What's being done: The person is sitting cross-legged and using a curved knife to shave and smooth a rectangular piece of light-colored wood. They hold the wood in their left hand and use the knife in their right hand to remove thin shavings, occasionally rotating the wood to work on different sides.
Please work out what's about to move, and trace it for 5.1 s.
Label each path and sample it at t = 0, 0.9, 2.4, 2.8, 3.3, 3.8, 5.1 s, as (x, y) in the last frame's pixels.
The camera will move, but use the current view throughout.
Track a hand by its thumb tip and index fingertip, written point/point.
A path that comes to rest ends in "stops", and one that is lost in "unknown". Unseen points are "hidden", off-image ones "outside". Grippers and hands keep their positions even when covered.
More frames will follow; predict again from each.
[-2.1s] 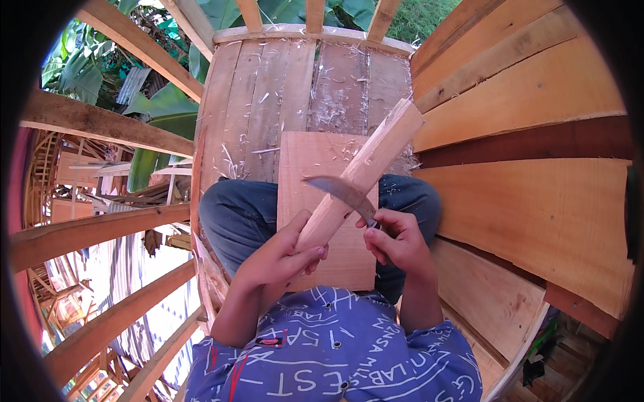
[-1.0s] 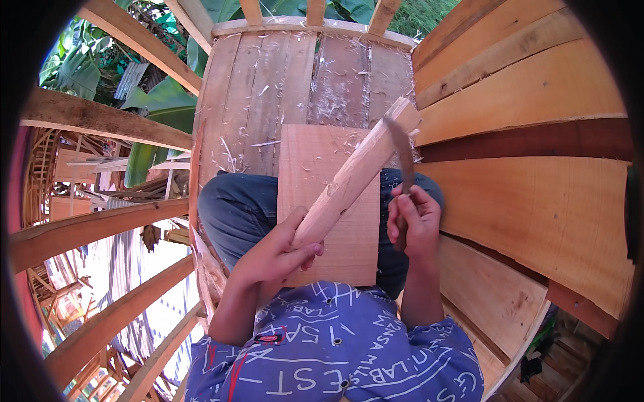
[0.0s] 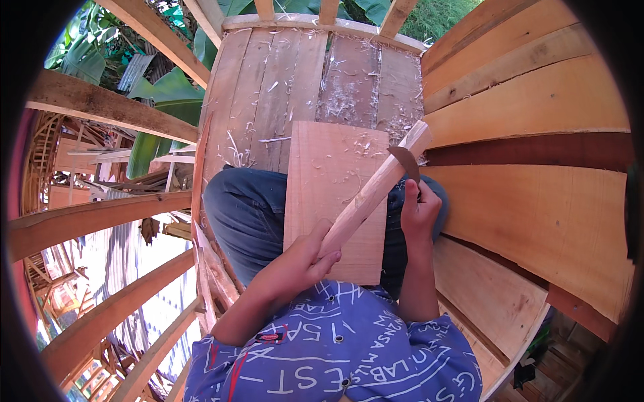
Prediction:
light-colored wooden slat: (362, 204) (361, 209) (319, 211) (328, 216) (339, 228) (300, 203) (329, 218)
curved knife: (412, 169) (392, 188) (353, 199) (370, 197) (413, 158) (374, 179) (375, 186)
left hand: (340, 254)/(332, 240) (336, 266)/(328, 250) (314, 257)/(313, 242) (321, 265)/(313, 244) (329, 283)/(322, 262) (293, 244)/(290, 229) (321, 269)/(307, 241)
right hand: (408, 178)/(413, 197) (387, 196)/(410, 208) (353, 210)/(370, 213) (363, 208)/(390, 208) (408, 167)/(420, 186) (369, 188)/(377, 200) (367, 198)/(400, 199)

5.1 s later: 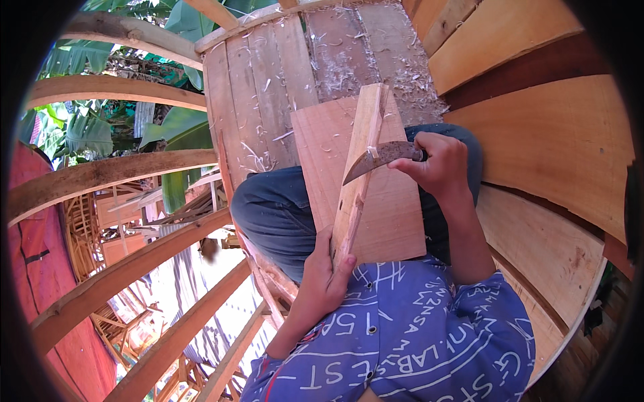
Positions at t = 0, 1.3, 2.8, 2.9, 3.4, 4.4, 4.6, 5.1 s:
light-colored wooden slat: (352, 199) (340, 197) (347, 199) (348, 199) (291, 206) (350, 199) (363, 218) (332, 188)
curved knife: (390, 152) (379, 168) (393, 150) (397, 140) (406, 113) (388, 152) (470, 73) (366, 186)
left hand: (354, 255)/(338, 228) (352, 251)/(326, 224) (353, 257)/(331, 233) (353, 258)/(330, 234) (305, 250)/(296, 236) (353, 263)/(342, 241) (355, 274)/(343, 252) (346, 245)/(319, 224)
right hand: (384, 168)/(422, 158) (375, 181)/(407, 174) (386, 160)/(424, 155) (386, 155)/(425, 150) (403, 127)/(424, 145) (392, 143)/(424, 146) (458, 81)/(467, 116) (366, 200)/(397, 188)

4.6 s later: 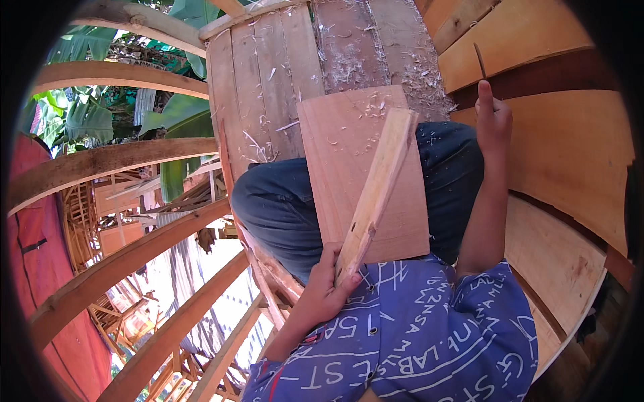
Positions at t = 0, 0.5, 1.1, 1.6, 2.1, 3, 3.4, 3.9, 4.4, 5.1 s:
light-colored wooden slat: (368, 213) (337, 181) (336, 180) (341, 176) (341, 175) (342, 178) (337, 176) (303, 174) (326, 171) (378, 215)
curved knife: (483, 72) (372, 181) (375, 183) (377, 186) (378, 185) (380, 178) (377, 173) (373, 147) (373, 160) (438, 39)
left hand: (358, 271)/(346, 247) (350, 240)/(323, 218) (345, 236)/(326, 214) (350, 235)/(326, 214) (352, 238)/(324, 216) (353, 243)/(323, 221) (349, 243)/(320, 222) (317, 228)/(302, 216) (343, 234)/(311, 209) (358, 264)/(328, 241)
right hand: (471, 80)/(477, 116) (373, 195)/(403, 185) (372, 197)/(404, 185) (371, 201)/(401, 188) (372, 201)/(401, 188) (370, 196)/(415, 174) (366, 189)/(412, 167) (366, 162)/(395, 162) (370, 177)/(408, 166) (427, 52)/(445, 86)

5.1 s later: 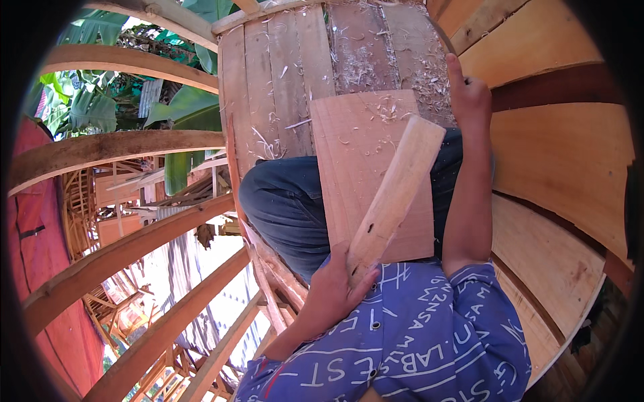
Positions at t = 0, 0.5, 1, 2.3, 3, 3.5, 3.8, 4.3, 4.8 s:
light-colored wooden slat: (384, 216) (311, 168) (355, 164) (350, 154) (324, 161) (409, 171) (411, 170) (388, 161) (412, 191)
curved knife: (449, 48) (373, 162) (389, 161) (393, 159) (414, 136) (459, 145) (459, 146) (410, 179) (469, 116)
left hand: (363, 264)/(334, 240) (322, 218)/(309, 201) (354, 239)/(346, 213) (366, 224)/(331, 195) (349, 212)/(310, 191) (402, 224)/(385, 198) (401, 223)/(403, 222) (399, 212)/(388, 189) (409, 232)/(395, 212)
right hand: (439, 60)/(453, 94) (373, 169)/(394, 179) (382, 180)/(421, 166) (388, 175)/(418, 170) (415, 145)/(426, 158) (421, 165)/(417, 171) (442, 160)/(417, 168) (409, 191)/(423, 195) (461, 129)/(462, 137)

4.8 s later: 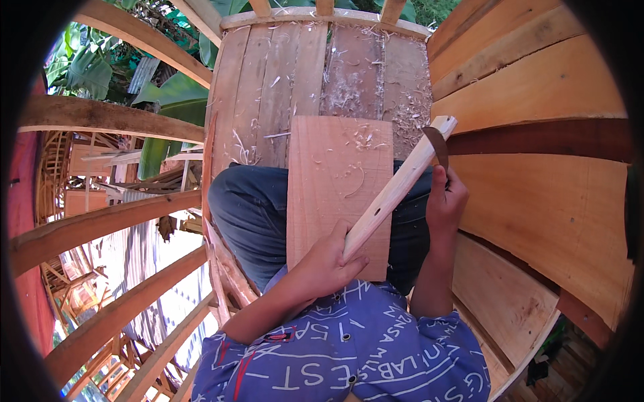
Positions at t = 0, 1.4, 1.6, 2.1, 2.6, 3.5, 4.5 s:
light-colored wooden slat: (374, 216) (327, 173) (348, 178) (378, 169) (361, 143) (315, 147) (377, 116)
curved knife: (442, 156) (395, 165) (390, 185) (442, 150) (389, 164) (378, 184) (386, 194)
left hand: (365, 254)/(355, 233) (333, 221)/(311, 197) (349, 225)/(323, 194) (357, 244)/(339, 192) (349, 214)/(326, 184) (289, 207)/(337, 195) (353, 261)/(358, 238)
right hand: (431, 166)/(431, 174) (395, 174)/(394, 198) (382, 200)/(369, 204) (409, 156)/(406, 168) (389, 173)/(379, 188) (356, 214)/(356, 209) (351, 215)/(350, 199)

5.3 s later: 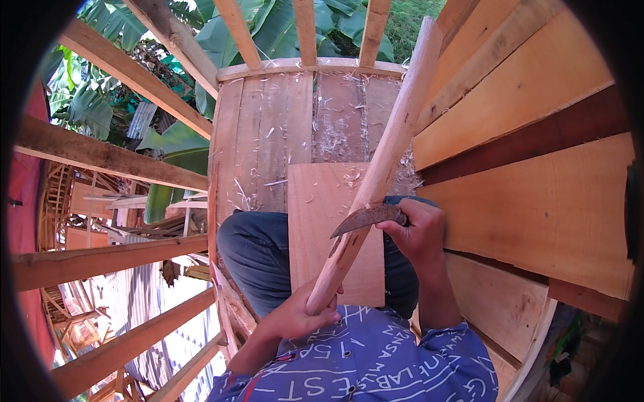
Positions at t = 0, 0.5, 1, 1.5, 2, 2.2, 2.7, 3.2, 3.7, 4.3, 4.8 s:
light-colored wooden slat: (382, 169) (351, 171) (407, 219) (337, 165) (323, 229) (320, 230) (321, 223) (315, 218) (317, 219) (312, 210) (312, 208)
curved knife: (377, 213) (357, 231) (465, 166) (348, 230) (332, 237) (352, 219) (322, 227) (346, 180) (307, 232) (313, 207) (327, 181)
left hand: (340, 318)/(341, 294) (324, 312)/(320, 291) (337, 337)/(336, 313) (291, 282)/(283, 264) (277, 322)/(273, 311) (279, 319)/(275, 313) (279, 312)/(275, 308) (280, 312)/(276, 309) (278, 308)/(274, 308) (276, 301)/(273, 308) (277, 300)/(274, 306)
right hand: (374, 222)/(402, 219) (356, 240)/(376, 240) (458, 173)/(454, 200) (350, 241)/(365, 239) (343, 249)/(357, 246) (357, 230)/(372, 234) (333, 236)/(353, 239) (347, 200)/(364, 208) (325, 224)/(345, 225) (323, 212)/(343, 212) (335, 192)/(350, 194)

